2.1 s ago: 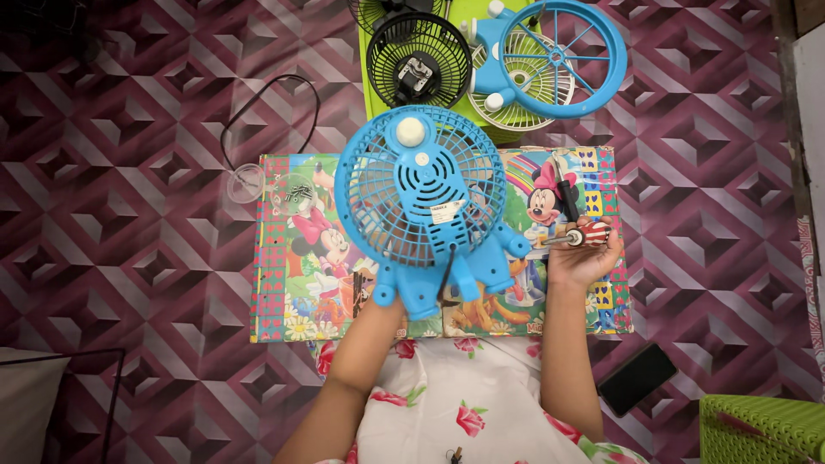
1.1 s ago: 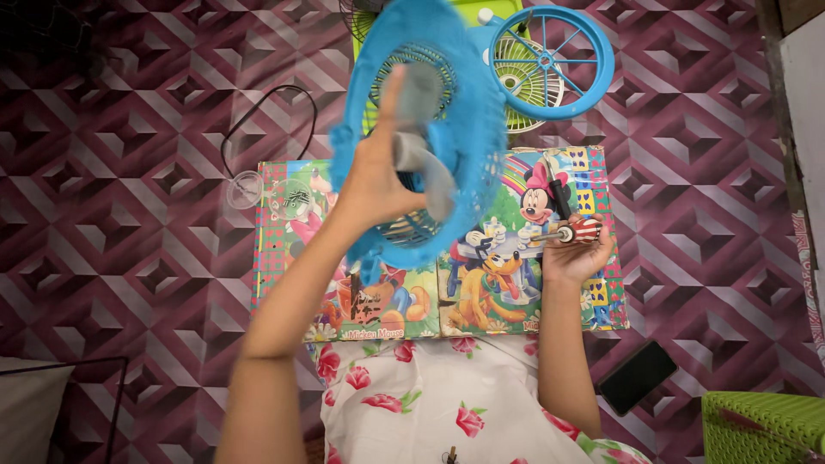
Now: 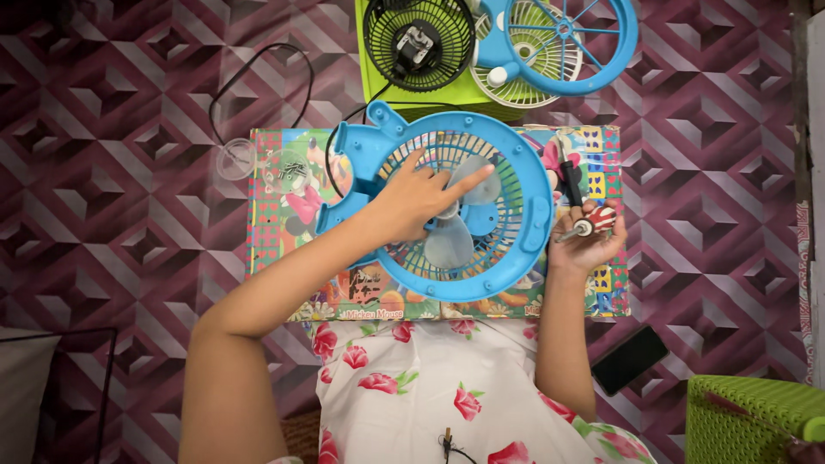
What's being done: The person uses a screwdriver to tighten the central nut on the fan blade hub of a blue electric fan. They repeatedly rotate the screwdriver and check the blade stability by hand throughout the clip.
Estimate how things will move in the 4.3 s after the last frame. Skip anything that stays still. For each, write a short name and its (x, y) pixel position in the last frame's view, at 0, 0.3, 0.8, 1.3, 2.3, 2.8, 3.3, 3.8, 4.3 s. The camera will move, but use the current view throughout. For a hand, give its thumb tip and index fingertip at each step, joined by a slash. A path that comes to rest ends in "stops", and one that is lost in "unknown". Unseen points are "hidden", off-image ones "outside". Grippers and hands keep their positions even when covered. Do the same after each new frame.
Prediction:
blue fan housing with blades: (449, 206) (442, 201) (434, 213) (430, 217) (429, 220) (430, 221) (432, 221) (430, 221) (434, 210)
stars-and-stripes screwdriver: (590, 224) (590, 226) (614, 229) (481, 180) (423, 181) (417, 166) (426, 162) stops
left hand: (417, 229)/(489, 168) (406, 240)/(437, 148) (392, 261)/(407, 182) (392, 266)/(405, 190) (396, 268)/(405, 193) (397, 270)/(408, 196) (399, 270)/(409, 196) (398, 271)/(409, 197) (406, 235)/(426, 173)
right hand: (623, 217)/(611, 202) (623, 219)/(610, 205) (656, 223)/(647, 203) (498, 180)/(524, 157) (428, 210)/(412, 178) (428, 192)/(420, 156) (434, 175)/(441, 142) (442, 186)/(444, 157) (436, 177)/(448, 144)

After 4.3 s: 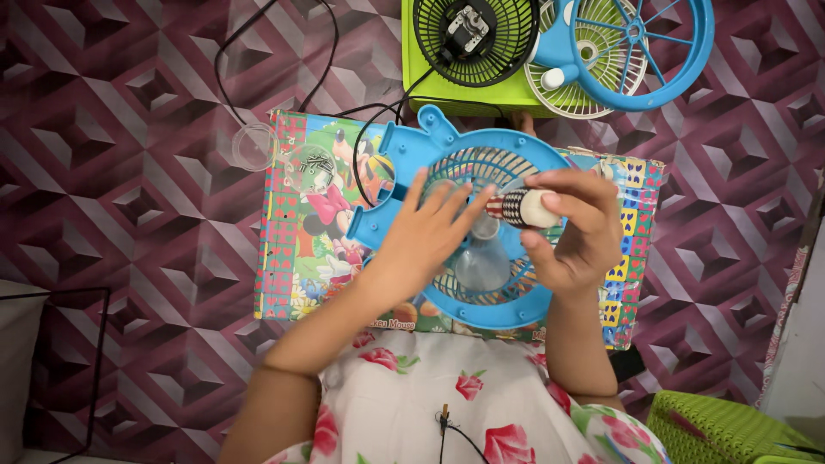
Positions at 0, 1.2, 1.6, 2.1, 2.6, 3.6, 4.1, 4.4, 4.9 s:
stars-and-stripes screwdriver: (516, 208) (520, 206) (525, 200) (545, 201) (513, 211) (506, 208) (509, 197) (513, 192) (520, 189)
left hand: (441, 242)/(484, 185) (451, 250)/(490, 165) (452, 249)/(491, 167) (452, 248)/(490, 171) (452, 247)/(489, 171) (453, 247)/(489, 172) (452, 247)/(487, 169) (452, 248)/(486, 172) (451, 249)/(488, 175)
right hand: (518, 231)/(546, 195) (522, 233)/(561, 194) (519, 217)/(577, 178) (531, 214)/(598, 179) (503, 225)/(534, 197) (499, 237)/(517, 205) (520, 222)/(531, 193) (539, 215)/(546, 181) (528, 206)/(559, 161)

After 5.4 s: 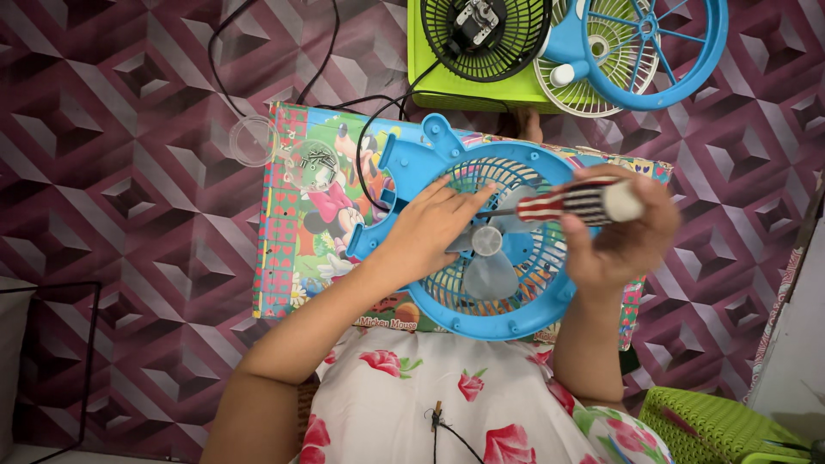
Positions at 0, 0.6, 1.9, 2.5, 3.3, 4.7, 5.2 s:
stars-and-stripes screwdriver: (565, 204) (549, 289) (516, 285) (509, 281) (519, 291) (517, 285) (518, 283)
right hand: (555, 214)/(634, 175) (542, 309)/(612, 304) (508, 305)/(532, 290) (511, 316)/(525, 284) (517, 328)/(549, 317) (515, 318)/(550, 305) (512, 330)/(550, 303)

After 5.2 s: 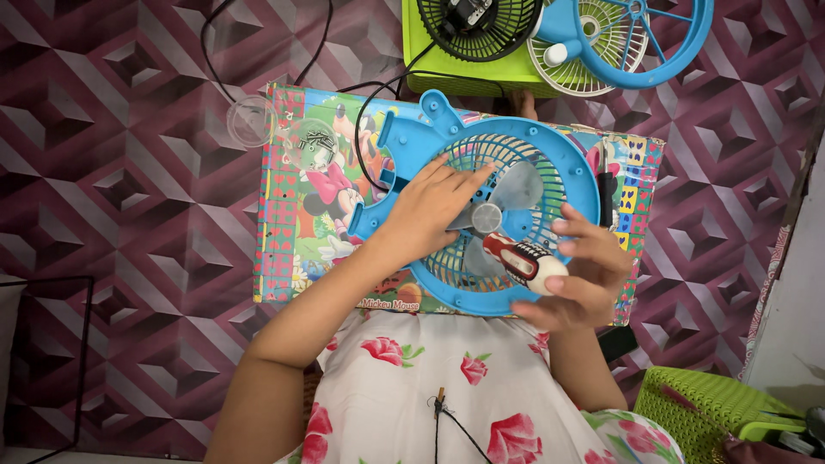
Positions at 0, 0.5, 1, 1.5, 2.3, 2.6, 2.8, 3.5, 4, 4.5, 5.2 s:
stars-and-stripes screwdriver: (518, 258) (521, 257) (522, 256) (518, 262) (527, 262) (526, 262) (525, 263) (524, 259) (517, 250) (504, 269) (508, 245)
left hand: (450, 234)/(492, 164) (450, 234)/(492, 164) (451, 233)/(492, 162) (450, 234)/(492, 164) (450, 235)/(493, 163) (450, 233)/(492, 161) (450, 232)/(493, 162) (449, 234)/(492, 163) (453, 227)/(497, 158) (457, 224)/(499, 158) (463, 220)/(499, 158)
right hand: (514, 304)/(550, 275) (530, 291)/(554, 271) (527, 298)/(557, 276) (508, 293)/(556, 280) (510, 290)/(569, 281) (538, 297)/(567, 270) (515, 304)/(566, 282) (502, 267)/(556, 262) (520, 274)/(546, 244) (506, 293)/(499, 260) (499, 289)/(488, 234)

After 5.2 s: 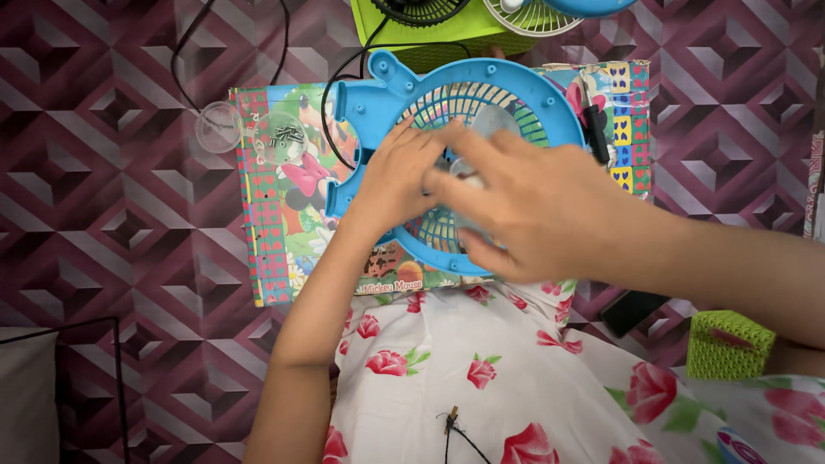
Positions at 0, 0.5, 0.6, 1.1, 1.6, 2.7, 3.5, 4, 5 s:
blue fan housing with blades: (467, 165) (465, 163) (465, 163) (465, 162) (465, 162) (458, 161) (476, 160) (320, 67) (466, 83)
stars-and-stripes screwdriver: (469, 184) (464, 191) (464, 187) (470, 162) (467, 204) (687, 199) (666, 202) (657, 199) (645, 205)
left hand: (446, 190)/(460, 115) (438, 197)/(458, 114) (440, 191)/(458, 116) (439, 192)/(455, 124) (439, 198)/(459, 113) (415, 191)/(476, 99) (444, 199)/(497, 92) (468, 181)/outside (467, 165)/outside
right hand: (473, 234)/(444, 177) (482, 226)/(472, 184) (499, 215)/(455, 181) (488, 209)/(449, 172) (476, 221)/(475, 190) (743, 222)/(744, 220) (718, 216)/(717, 212) (706, 216)/(708, 211) (692, 220)/(694, 215)

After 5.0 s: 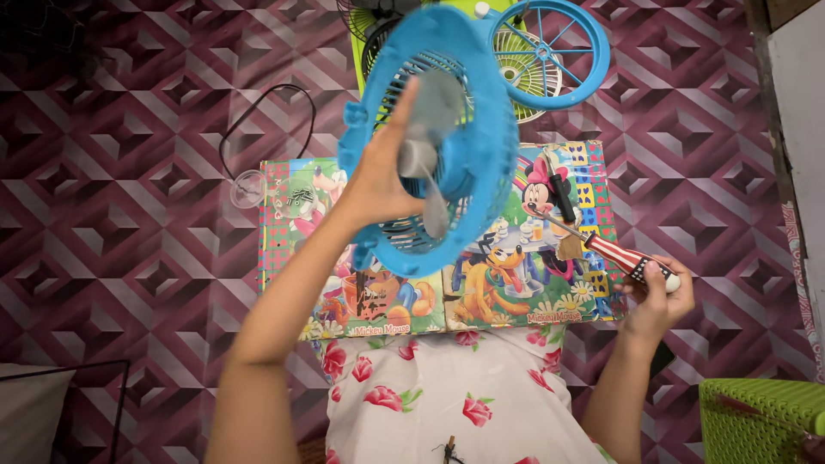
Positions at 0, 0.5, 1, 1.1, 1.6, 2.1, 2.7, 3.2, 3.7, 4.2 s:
blue fan housing with blades: (429, 144) (446, 223) (442, 233) (444, 234) (428, 222) (429, 230) (428, 234) (432, 227) (439, 235) (440, 235)
stars-and-stripes screwdriver: (611, 253) (621, 252) (626, 245) (628, 243) (673, 242) (551, 232) (504, 240) (483, 212) (528, 240) (452, 228)
left hand: (439, 205)/(416, 83) (413, 242)/(484, 182) (412, 249)/(478, 194) (413, 251)/(478, 194) (397, 263)/(416, 183) (406, 260)/(394, 202) (407, 259)/(404, 214) (403, 265)/(405, 232) (437, 295)/(416, 253) (435, 294)/(421, 250)
right hand: (652, 263)/(654, 260) (663, 263)/(663, 261) (671, 257)/(672, 255) (673, 255)/(673, 255) (730, 273)/(719, 263) (586, 234)/(612, 215) (515, 264)/(516, 241) (486, 225)/(494, 194) (536, 266)/(537, 226) (450, 233)/(457, 211)

